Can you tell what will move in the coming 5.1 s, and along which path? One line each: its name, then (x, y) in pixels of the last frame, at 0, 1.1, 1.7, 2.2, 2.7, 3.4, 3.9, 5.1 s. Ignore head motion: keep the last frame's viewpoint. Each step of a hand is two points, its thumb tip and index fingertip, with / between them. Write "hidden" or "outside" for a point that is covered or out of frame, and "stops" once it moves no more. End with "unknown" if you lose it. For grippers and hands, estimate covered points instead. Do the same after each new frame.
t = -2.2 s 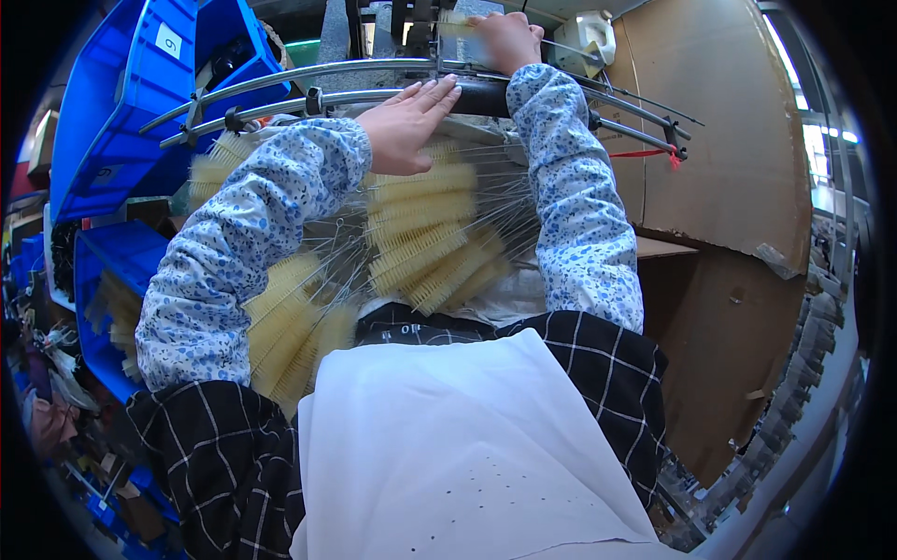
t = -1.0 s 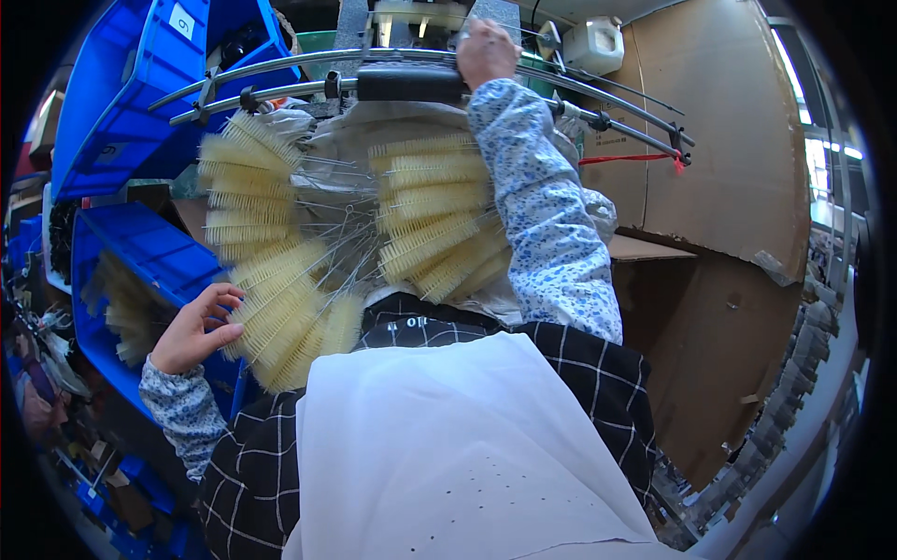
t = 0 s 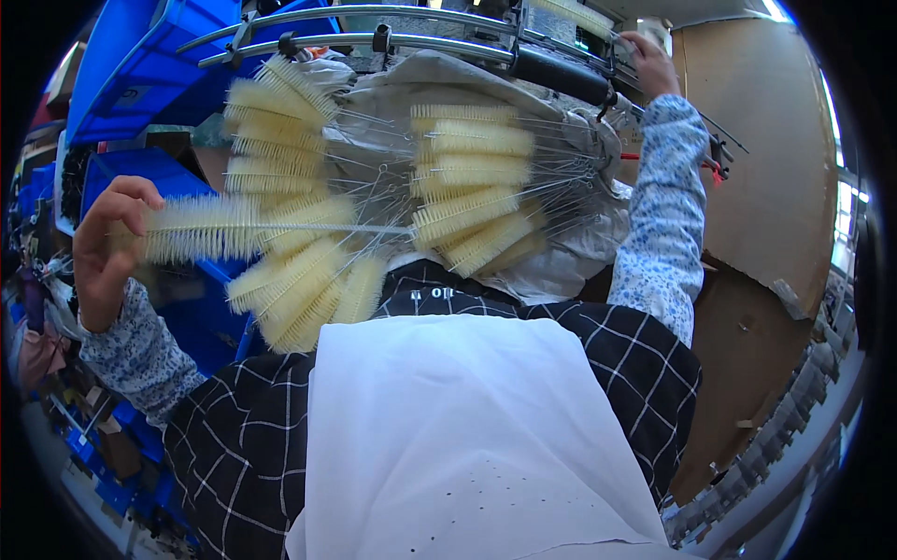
sliding carriage with black grip: (561, 76) (561, 76) (561, 76) (538, 70) (450, 46) (558, 74) stops
yellow bottle brush: (577, 15) (489, 145) (489, 145) (489, 145) (489, 145) (489, 145) hidden hidden
yellow bottle brush: (231, 228) (550, 12) (550, 3) (547, 4) outside (578, 15) (485, 155) (485, 155)
yellow bottle brush: hidden (323, 217) (318, 200) (234, 177) (230, 176) (255, 120) (449, 104) (546, 7)
left hand: (138, 252)/(141, 227) (297, 241)/(310, 200) (281, 219)/(287, 188) (152, 202)/(143, 164) (140, 198)/(130, 164) (149, 130)/(163, 75) (416, 106)/(420, 55) (199, 207)/(191, 178)
right hand: (633, 46)/(626, 35) (569, 24)/(565, 11) (581, 16)/(574, 4) (587, 34)/(595, 22) (519, 7)/(518, 1) (632, 40)/(630, 30) (496, 122)/(479, 94) (564, 18)/(559, 10)

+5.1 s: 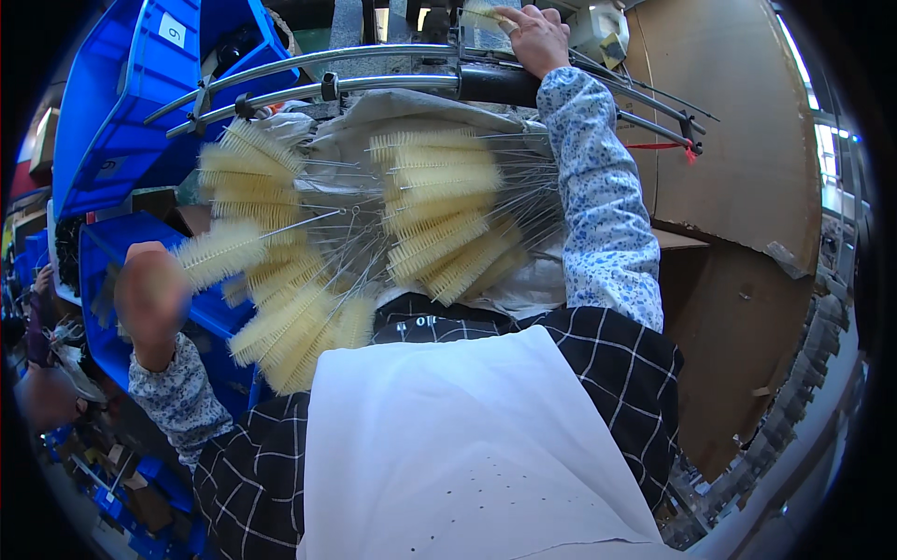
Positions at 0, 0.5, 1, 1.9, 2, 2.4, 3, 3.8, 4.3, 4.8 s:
sliding carriage with black grip: (500, 84) (500, 84) (500, 84) (408, 79) (389, 80) (497, 83) stops
yellow bottle brush: (486, 14) (484, 15) (480, 10) (414, 3) (402, 2) (500, 14) (473, 150) (453, 191) stops
yellow bottle brush: (228, 248) (239, 234) (396, 135) (176, 248) (176, 241) (180, 230) (402, 208) (486, 18) (494, 17) (501, 17)
yellow bottle brush: hidden hidden hidden hidden hidden hidden hidden (353, 317) (341, 305) (258, 302)
left hand: (181, 283)/(168, 257) (198, 259)/(187, 235) (386, 139)/(389, 113) (98, 288)/(92, 256) (102, 281)/(95, 246) (108, 293)/(87, 250) (334, 229)/(330, 190) (342, 367)/(363, 349) (323, 347)/(328, 323) (198, 338)/(176, 307)
right hand: (505, 23)/(499, 15) (498, 21)/(491, 16) (500, 21)/(490, 4) (465, 26)/(471, 13) (453, 25)/(454, 8) (537, 34)/(540, 23) (589, 139)/(564, 109) (501, 26)/(497, 21) (498, 20)/(489, 5) (539, 38)/(547, 22)

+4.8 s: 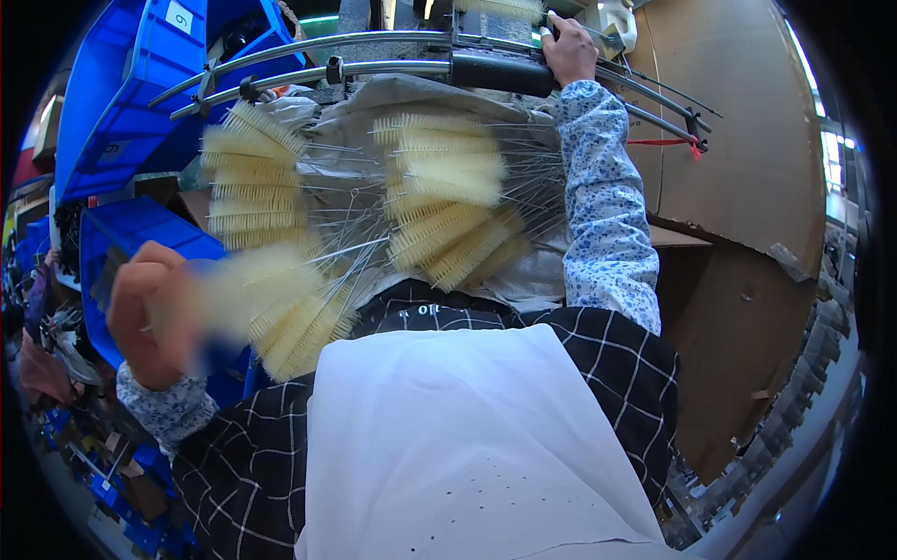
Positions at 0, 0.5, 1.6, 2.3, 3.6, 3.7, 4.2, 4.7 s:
sliding carriage with black grip: (502, 73) (395, 67) (498, 77) (498, 77) (514, 75) (495, 72) (390, 70) (503, 71)
yellow bottle brush: (502, 7) hidden (527, 3) (436, 114) stops
yellow bottle brush: (252, 284) (207, 267) (275, 156) (458, 24) (511, 8) (494, 4) (500, 5) (507, 6)
yellow bottle brush: hidden hidden hidden hidden (203, 243) (198, 242) (186, 234) (173, 217)
left hand: (192, 320)/(170, 289) (131, 320)/(110, 278) (167, 199)/(165, 149) (272, 249)/(259, 198) (143, 285)/(133, 244) (136, 286)/(123, 243) (122, 279)/(111, 232) (91, 289)/(80, 244)
right hand: (540, 27)/(547, 11) (466, 11)/(461, 4) (584, 19)/(586, 12) (499, 53)/(482, 33) (553, 31)/(561, 17) (537, 27)/(543, 10) (461, 13)/(459, 3) (544, 28)/(547, 15)

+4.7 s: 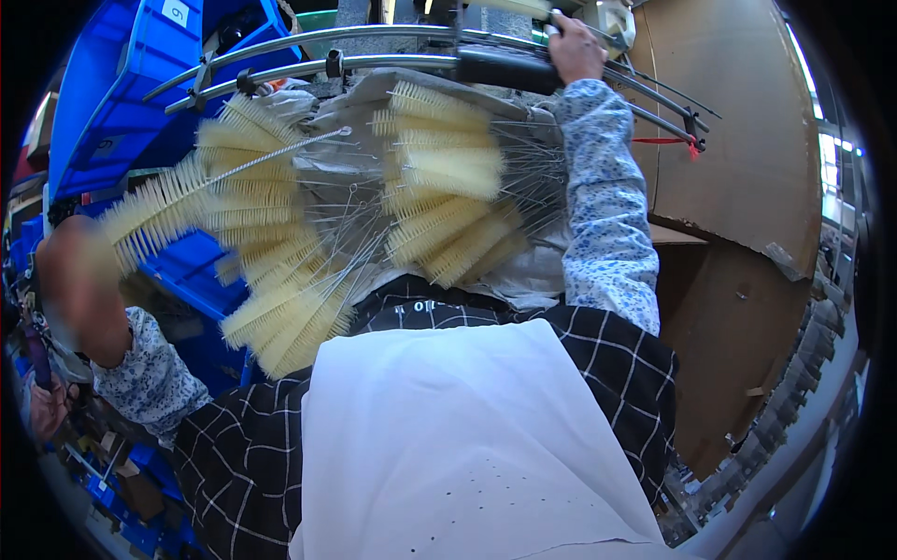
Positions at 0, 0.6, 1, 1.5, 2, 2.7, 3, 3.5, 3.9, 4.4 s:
sliding carriage with black grip: (509, 69) (510, 69) (511, 69) (513, 70) (513, 70) (511, 71) (462, 62) (429, 61) (521, 71) (531, 76)
yellow bottle brush: (516, 4) (509, 68) (449, 124) (449, 124) (449, 124) (449, 124) (449, 124) (449, 124) (449, 124) hidden
yellow bottle brush: (168, 204) (347, 137) (420, 52) (503, 11) (507, 8) (511, 4) outside outside (525, 7) (490, 104)
bunch of yellow bottle brushes: (286, 322) (286, 322) (286, 322) (284, 330) (264, 277) (270, 141) (270, 141) (270, 141) (270, 141) hidden
yellow bottle brush: hidden hidden hidden hidden hidden (277, 240) (279, 239) (282, 229) (233, 241) (354, 143)
left hand: (82, 279)/(72, 231) (253, 157)/(269, 108) (225, 234)/(223, 208) (287, 381)/(295, 356) (231, 318)/(269, 292) (254, 299)/(242, 242) (251, 278)/(248, 235) (238, 259)/(241, 238) (157, 287)/(148, 279) (243, 183)/(210, 159)
right hand: (552, 28)/(556, 15) (607, 84)/(592, 62) (470, 69)/(456, 42) (523, 16)/(523, 11) (523, 9)/outside (553, 30)/(561, 12) (517, 20)/(522, 2) (497, 12)/(496, 0) (583, 25)/(585, 15) (596, 105)/(573, 85)

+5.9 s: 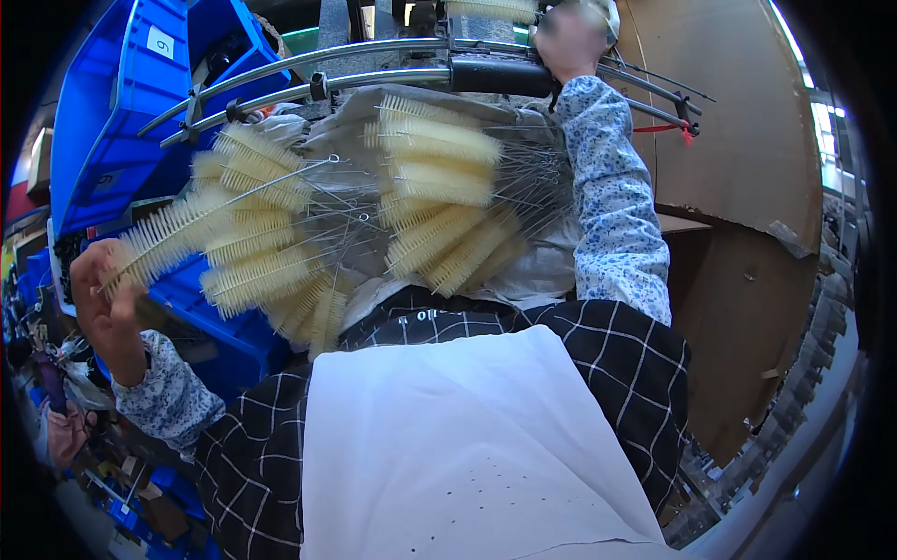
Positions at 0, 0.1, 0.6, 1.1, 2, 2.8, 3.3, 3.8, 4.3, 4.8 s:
sliding carriage with black grip: (502, 77) (504, 77) (406, 72) (473, 74) hidden (490, 69) (490, 69) (503, 74) (452, 65) (413, 63)
yellow bottle brush: (495, 8) (496, 8) (483, 6) (470, 4) (457, 193) hidden hidden hidden hidden hidden
yellow bottle brush: (182, 228) (177, 226) (160, 219) (151, 210) (498, 88) (478, 3) outside (496, 2) outside outside
left hand: (123, 284)/(109, 250) (121, 279)/(106, 247) (104, 278)/(87, 240) (93, 283)/(70, 244) (475, 81)/(480, 45) (490, 259)/(494, 176) (459, 242)/(471, 146) (240, 189)/(249, 134) (237, 156)/(231, 123) (212, 135)/(231, 108)
right hand: (537, 25)/(546, 4) (538, 27)/(546, 10) (457, 15)/(461, 3) (519, 25)/(521, 9) (517, 105)/(489, 85) (506, 15)/(490, 2) (493, 7)/outside (551, 25)/(560, 7) (500, 13)/outside (475, 7)/outside

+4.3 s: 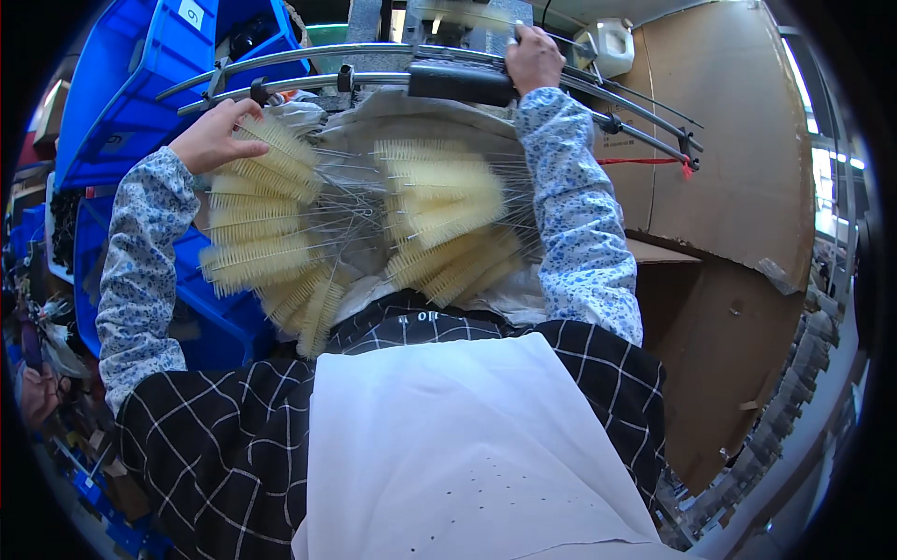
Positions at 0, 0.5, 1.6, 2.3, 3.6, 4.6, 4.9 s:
sliding carriage with black grip: (461, 84) (426, 78) (539, 100) (539, 100) (511, 99) (436, 80) (498, 96)
yellow bottle brush: (469, 14) (439, 9) (428, 136) stops
yellow bottle brush: (278, 140) (285, 131) (424, 85) (497, 36) (509, 32) (445, 14) (509, 29)
yellow bottle brush: (278, 172) (278, 172) (278, 172) (292, 166) (262, 93) (226, 65) (215, 66)
left hand: (258, 144)/(256, 112) (242, 120)/(262, 99) (381, 93)/(392, 40) (262, 170)/(276, 142) (202, 93)/(212, 46) (144, 81)/(150, 34) (137, 96)/(141, 56)
right hand: (511, 40)/(518, 26) (489, 32)/(489, 22) (466, 88)/(451, 73) (525, 50)/(513, 33) (546, 57)/(560, 40) (491, 39)/(495, 29) (549, 46)/(552, 39)

